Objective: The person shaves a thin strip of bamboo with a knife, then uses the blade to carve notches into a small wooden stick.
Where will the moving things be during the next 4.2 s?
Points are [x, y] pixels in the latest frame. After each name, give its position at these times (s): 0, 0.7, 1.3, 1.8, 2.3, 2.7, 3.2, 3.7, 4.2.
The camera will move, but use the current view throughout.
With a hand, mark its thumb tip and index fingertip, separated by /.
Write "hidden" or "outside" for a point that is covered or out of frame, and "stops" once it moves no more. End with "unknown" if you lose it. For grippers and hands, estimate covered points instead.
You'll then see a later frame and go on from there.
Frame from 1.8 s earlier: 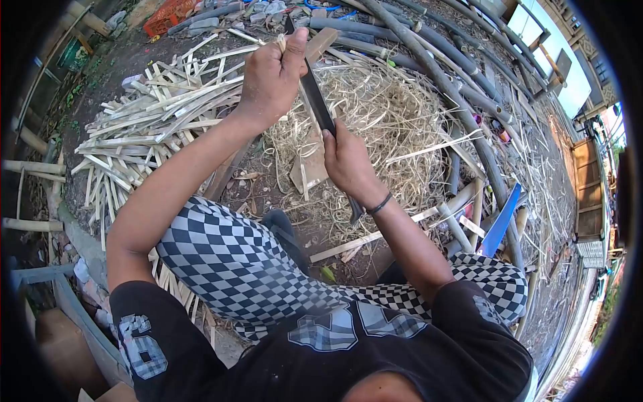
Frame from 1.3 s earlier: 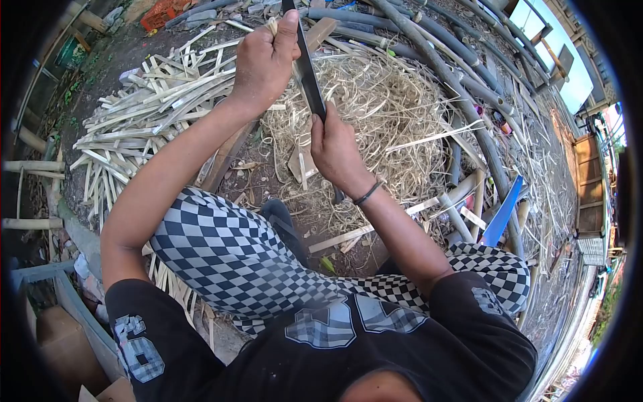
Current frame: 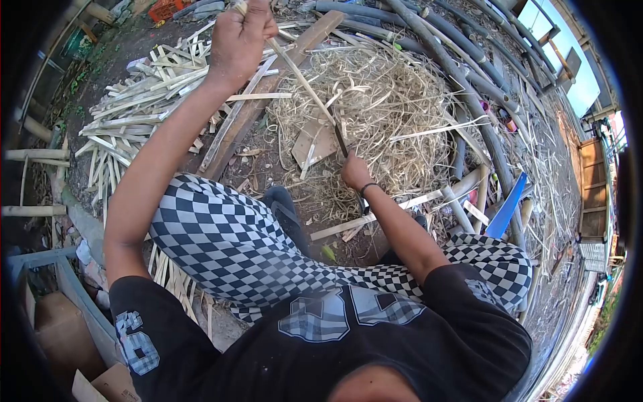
large knife with dark blade: [343, 147] [318, 155] [297, 99] [314, 112] [310, 110] [328, 125] [351, 126] [354, 132] [355, 138]
thin bamboo strip: [297, 75] [288, 75] [296, 85] [289, 86] [292, 88] [295, 90] [309, 86] [315, 83] [308, 81]
left hand: outside/[251, 25] [263, 15]/[263, 38] [264, 30]/[257, 55] [250, 26]/[236, 59] [248, 26]/[239, 56] [254, 32]/[245, 60] [279, 28]/[265, 57] [290, 25]/[274, 52] [277, 17]/[263, 45]
right hand: [347, 159]/[350, 155] [308, 154]/[308, 156] [310, 124]/[313, 121] [331, 135]/[333, 129] [327, 130]/[326, 122] [340, 136]/[340, 127] [357, 149]/[360, 140] [360, 148]/[363, 142] [365, 155]/[365, 149]

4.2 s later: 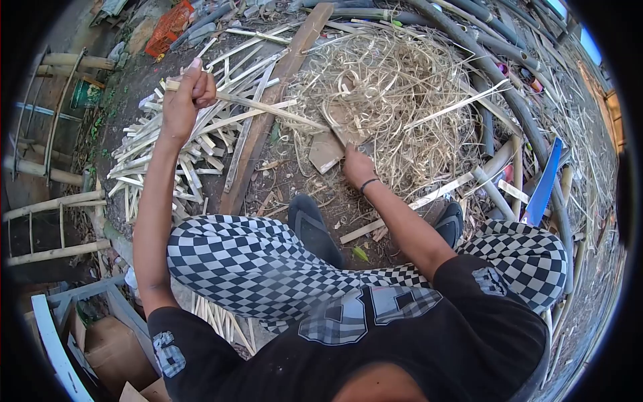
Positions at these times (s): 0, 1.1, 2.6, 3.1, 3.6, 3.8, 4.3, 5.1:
large knife with dark blade: [339, 138] [290, 149] stops
thin bamboo strip: [253, 105] [156, 47] [77, 133] [159, 267] stops
left hand: [194, 56]/[192, 88] [55, 67]/[64, 50] [60, 171]/[57, 159] [178, 174]/[168, 164] [213, 130]/[213, 125] [207, 133]/[208, 129] [162, 142]/[156, 131] [134, 160]/[134, 152]
right hand: [350, 155]/[350, 148] [266, 97]/[264, 90] [295, 101]/[296, 88] [287, 119]/[290, 113] [287, 121]/[290, 116] [286, 118]/[290, 114] [263, 131]/[266, 128] [246, 162]/[252, 156]

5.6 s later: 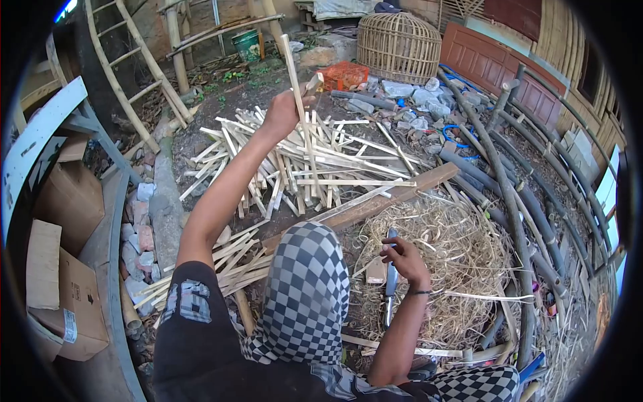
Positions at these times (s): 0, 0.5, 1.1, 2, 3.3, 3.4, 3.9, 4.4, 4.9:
wide bamboo stick with node: [301, 113] [408, 122] [478, 130] [372, 159] [407, 157] [410, 155] [441, 233] [443, 202] [422, 184]
brownish bamboo strip: [311, 86] [441, 148] [376, 145] [340, 241] [340, 241] [340, 241] [340, 241] hidden hidden
left hand: [311, 99]/[307, 85] [438, 82]/[434, 76] [391, 93]/[390, 94] [333, 62]/[333, 72] [363, 73]/[358, 76] [381, 102]/[365, 110] [442, 241]/[465, 236] [469, 175]/[477, 150] [447, 144]/[442, 130]
right hand: [384, 244]/[384, 241] [409, 212]/[375, 209] [456, 221]/[448, 225] [438, 220]/[422, 213] [458, 229]/[450, 225] [456, 228]/[451, 226] [452, 223]/[446, 218] [446, 235]/[430, 236] [382, 295]/[396, 294]

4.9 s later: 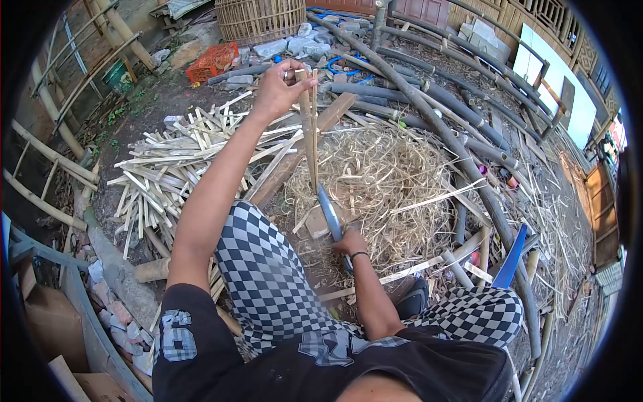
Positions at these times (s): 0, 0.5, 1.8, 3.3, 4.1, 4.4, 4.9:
large knife with dark blade: [333, 223] [382, 211] [349, 114] [354, 171] stops
wide bamboo stick with node: [308, 129] [299, 123] [330, 142] [301, 137] stops
left hand: [316, 81]/[307, 71] [293, 65]/[283, 60] [333, 101]/[328, 85] [292, 82]/[289, 77] stops
right hand: [336, 243]/[348, 235] [392, 229]/[401, 227] [341, 137]/[349, 134] [380, 215]/[388, 202] stops

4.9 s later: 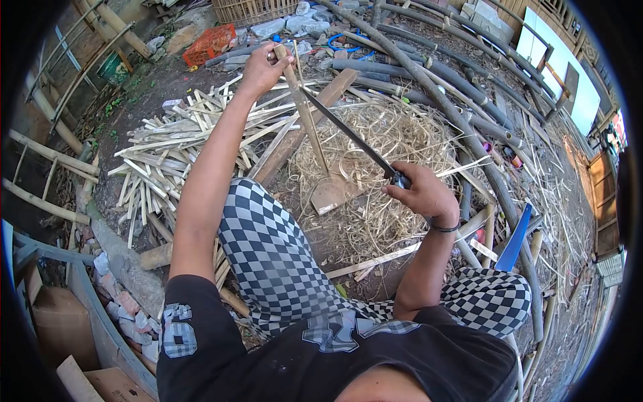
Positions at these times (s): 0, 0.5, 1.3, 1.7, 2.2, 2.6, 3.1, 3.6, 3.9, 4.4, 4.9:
large knife with dark blade: [360, 143] [359, 144] [343, 133] [345, 143] [330, 138] [334, 175] [335, 159] [383, 126] [377, 114] [375, 113] [366, 98]
wide bamboo stick with node: [304, 112] [305, 112] [307, 112] [309, 112] [312, 115] [307, 118] [316, 113] [314, 115] [313, 112] [327, 116] [335, 122]
narrow bamboo sliver: hidden hidden hidden hidden hidden [308, 97] [326, 99] [423, 137] stops
left hand: [292, 56]/[290, 51] [292, 56]/[290, 50] [299, 54]/[298, 38] [305, 58]/[306, 49] [310, 55]/[307, 62] [302, 60]/[300, 57] [321, 69]/[321, 56] [313, 66]/[313, 52] [308, 68]/[313, 55] [319, 76]/[317, 58] [335, 90]/[331, 71]
right hand: [385, 186]/[392, 174] [383, 185]/[392, 175] [351, 169]/[360, 159] [350, 170]/[359, 158] [326, 161]/[336, 155] [334, 205]/[342, 201] [333, 171]/[340, 171] [371, 136]/[371, 141] [369, 129]/[368, 135] [365, 141]/[364, 131] [361, 132]/[359, 130]

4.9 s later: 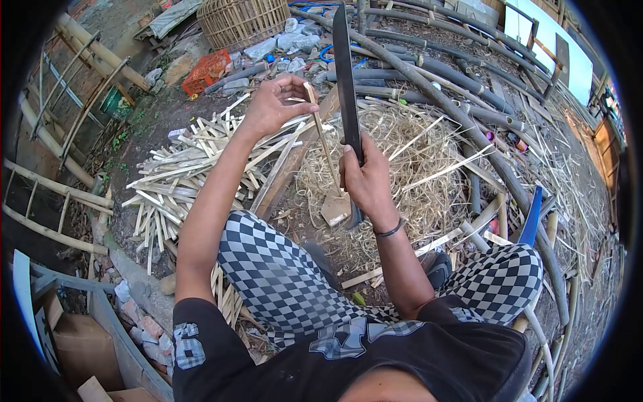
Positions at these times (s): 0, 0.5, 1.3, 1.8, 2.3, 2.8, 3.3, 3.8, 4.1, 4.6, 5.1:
large knife with dark blade: [349, 111] [350, 120] [337, 129] [329, 133] [357, 122] [342, 134] [338, 132] [334, 134] [337, 132] [331, 116] [320, 122]
wide bamboo stick with node: [323, 139] [322, 135] [318, 130] [321, 128] [328, 142] [321, 140] [323, 133] [323, 128] [322, 126] [319, 115] [309, 117]
left hand: [317, 107]/[311, 89] [310, 103]/[311, 83] [313, 104]/[306, 84] [316, 108]/[304, 92] [319, 108]/[309, 91] [310, 103]/[300, 90] [311, 108]/[303, 92] [313, 106]/[303, 94] [316, 97]/[305, 90] [314, 92]/[304, 89] [294, 86]/[284, 88]
right hand: [348, 145]/[347, 143] [352, 147]/[351, 143] [346, 156]/[347, 151] [339, 153]/[343, 145] [349, 148]/[354, 146] [347, 151]/[351, 149] [347, 157]/[350, 153] [341, 159]/[343, 154] [343, 152]/[344, 149] [336, 132]/[339, 131] [329, 135]/[332, 138]

